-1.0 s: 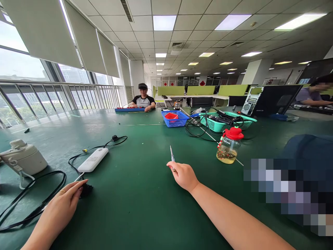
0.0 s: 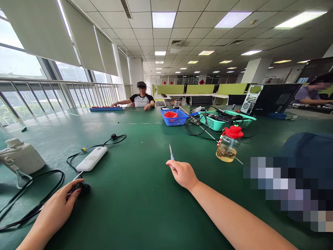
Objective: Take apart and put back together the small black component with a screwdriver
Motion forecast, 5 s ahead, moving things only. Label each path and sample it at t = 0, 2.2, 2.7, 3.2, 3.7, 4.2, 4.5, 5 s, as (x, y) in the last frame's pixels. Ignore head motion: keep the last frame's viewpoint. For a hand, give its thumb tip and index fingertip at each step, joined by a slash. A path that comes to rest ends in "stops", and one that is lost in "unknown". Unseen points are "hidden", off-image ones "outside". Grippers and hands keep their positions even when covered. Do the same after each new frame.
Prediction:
small screwdriver: (172, 157) (172, 157) (171, 157) (168, 159) (169, 157) (170, 167) (167, 168) (166, 166)
small black component housing: (83, 189) (80, 194) (84, 187) (127, 168) (160, 154) (159, 157) stops
right hand: (173, 166)/(167, 165) (173, 166)/(167, 165) (172, 166)/(165, 166) (169, 167)/(163, 168) (171, 163)/(166, 162) (167, 172)/(173, 179) (165, 172)/(168, 175) (164, 170)/(167, 174)

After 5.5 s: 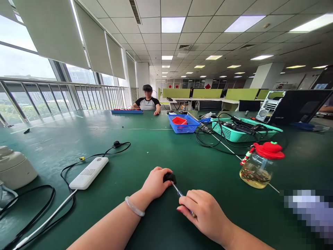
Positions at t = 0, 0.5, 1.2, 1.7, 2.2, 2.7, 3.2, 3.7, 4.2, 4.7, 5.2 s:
small screwdriver: (182, 196) (180, 201) (181, 199) (183, 201) (182, 201) (181, 200) (184, 193) (195, 187) (197, 186) (195, 193) (195, 189)
left hand: (171, 183)/(172, 173) (171, 182)/(172, 173) (173, 184)/(174, 174) (173, 184)/(173, 174) (172, 185)/(173, 174) (172, 184)/(173, 174) (174, 186)/(173, 174) (174, 189)/(176, 177) stops
right hand: (180, 203)/(183, 207) (181, 209)/(183, 214) (181, 208)/(184, 212) (182, 208)/(184, 212) (182, 206)/(181, 209) (181, 206)/(180, 209) (184, 197)/(180, 198) (191, 184)/(188, 188) (194, 181)/(191, 188) (192, 190)/(189, 198) (193, 187)/(188, 191)

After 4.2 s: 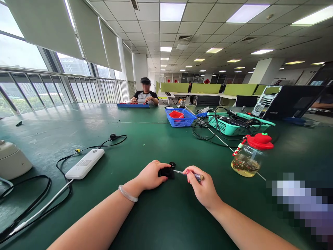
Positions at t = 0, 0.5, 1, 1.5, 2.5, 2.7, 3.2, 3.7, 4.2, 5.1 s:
small screwdriver: (189, 174) (187, 181) (187, 177) (187, 177) (185, 169) (183, 169) (182, 172) (178, 177) (184, 173) (183, 171)
small black insert with metal contacts: (172, 165) (172, 165) (172, 165) (172, 165) (172, 165) (172, 165) (172, 165) (167, 169) (167, 170) hidden
left hand: (167, 179)/(172, 165) (168, 179)/(171, 165) (169, 180)/(172, 165) (169, 179)/(172, 165) (160, 165)/(165, 158) (161, 168)/(164, 163) (171, 176)/(172, 170) (168, 176)/(168, 160) (169, 174)/(170, 168) (164, 178)/(164, 173)
right hand: (187, 170)/(183, 176) (184, 178)/(181, 185) (185, 175)/(181, 179) (184, 174)/(180, 178) (183, 173)/(178, 168) (181, 173)/(177, 168) (180, 173)/(176, 169) (177, 179)/(172, 175) (184, 174)/(179, 172) (181, 171)/(177, 171)

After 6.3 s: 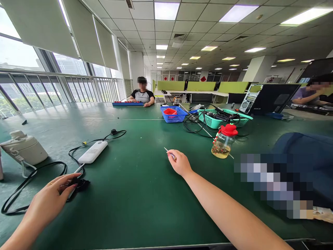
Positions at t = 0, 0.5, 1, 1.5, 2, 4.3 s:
left hand: (73, 182)/(79, 176) (76, 183)/(81, 182) unknown

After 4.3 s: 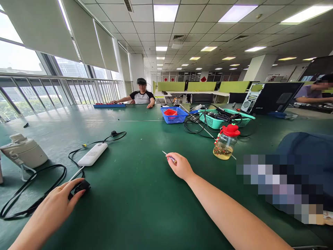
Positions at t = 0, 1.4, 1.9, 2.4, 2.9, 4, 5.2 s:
small screwdriver: (170, 157) (168, 158) (173, 158) (168, 167) (168, 169) (175, 159) (178, 157)
small black component housing: (82, 186) hidden (158, 156) (158, 158) (159, 158) stops
right hand: (169, 158)/(166, 158) (167, 161)/(163, 160) (169, 159)/(169, 160) (165, 167)/(164, 171) (165, 167)/(164, 170) (171, 157)/(171, 161) (175, 153)/(174, 161)

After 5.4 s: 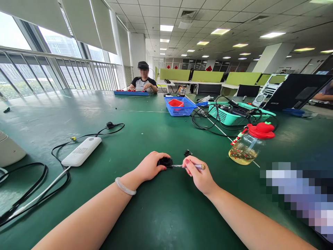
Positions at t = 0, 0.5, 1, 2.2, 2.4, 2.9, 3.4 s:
small screwdriver: (190, 166) (188, 170) (189, 176) (203, 157) (197, 164) (198, 156) (199, 155)
small black component housing: (165, 162) (166, 163) (166, 165) (166, 164) (165, 163) (174, 168) (170, 188)
small black insert with metal contacts: (187, 153) (187, 153) (187, 153) (187, 153) (177, 163) (179, 168) (177, 190)
left hand: (165, 168)/(170, 158) (166, 170)/(170, 159) (170, 173)/(172, 161) (170, 166)/(171, 156) (167, 165)/(172, 159) (180, 179)/(181, 164) (176, 192)/(179, 185)
right hand: (186, 160)/(185, 170) (183, 166)/(182, 175) (182, 173)/(181, 179) (201, 150)/(198, 161) (195, 156)/(194, 169) (201, 148)/(195, 158) (201, 147)/(196, 157)

